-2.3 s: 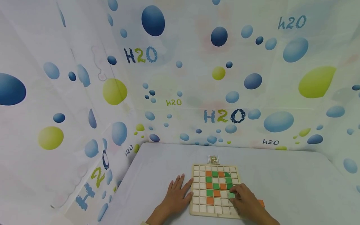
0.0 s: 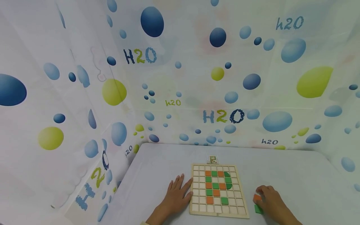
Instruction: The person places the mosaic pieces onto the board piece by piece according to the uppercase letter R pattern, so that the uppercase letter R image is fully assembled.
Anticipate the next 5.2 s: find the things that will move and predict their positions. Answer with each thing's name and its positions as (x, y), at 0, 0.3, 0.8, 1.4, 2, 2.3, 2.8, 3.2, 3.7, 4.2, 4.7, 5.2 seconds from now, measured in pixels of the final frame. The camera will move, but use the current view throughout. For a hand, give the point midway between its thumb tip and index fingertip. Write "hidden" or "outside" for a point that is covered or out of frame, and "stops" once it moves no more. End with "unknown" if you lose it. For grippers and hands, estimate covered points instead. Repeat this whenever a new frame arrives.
orange square mosaic tile: (257, 199) (258, 197) (258, 192) (249, 188) (219, 201) (212, 207) (211, 208) (210, 208) (210, 209) (214, 206) (236, 208) (233, 208)
right hand: (250, 197) (251, 196) (252, 191) (242, 185) (212, 201) (206, 208) (205, 210) (210, 211) (205, 210) (209, 206) (230, 207) (227, 210)

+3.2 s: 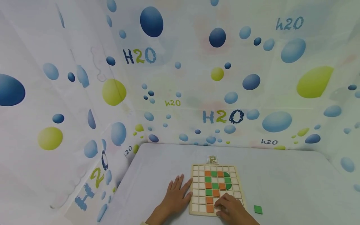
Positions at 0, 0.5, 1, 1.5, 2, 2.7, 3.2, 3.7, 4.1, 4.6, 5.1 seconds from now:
orange square mosaic tile: (210, 208) (209, 209) (214, 207) (236, 208) (233, 208) (233, 211) (234, 210) (234, 210) (234, 210) (234, 210) hidden
green square mosaic tile: (258, 209) (258, 209) (258, 209) (258, 209) (258, 209) (258, 209) (259, 209) (262, 204) (255, 196) (236, 195) hidden
right hand: (209, 211) (204, 210) (208, 207) (229, 207) (226, 210) (228, 213) (247, 209) (254, 204) (248, 196) (228, 196) unknown

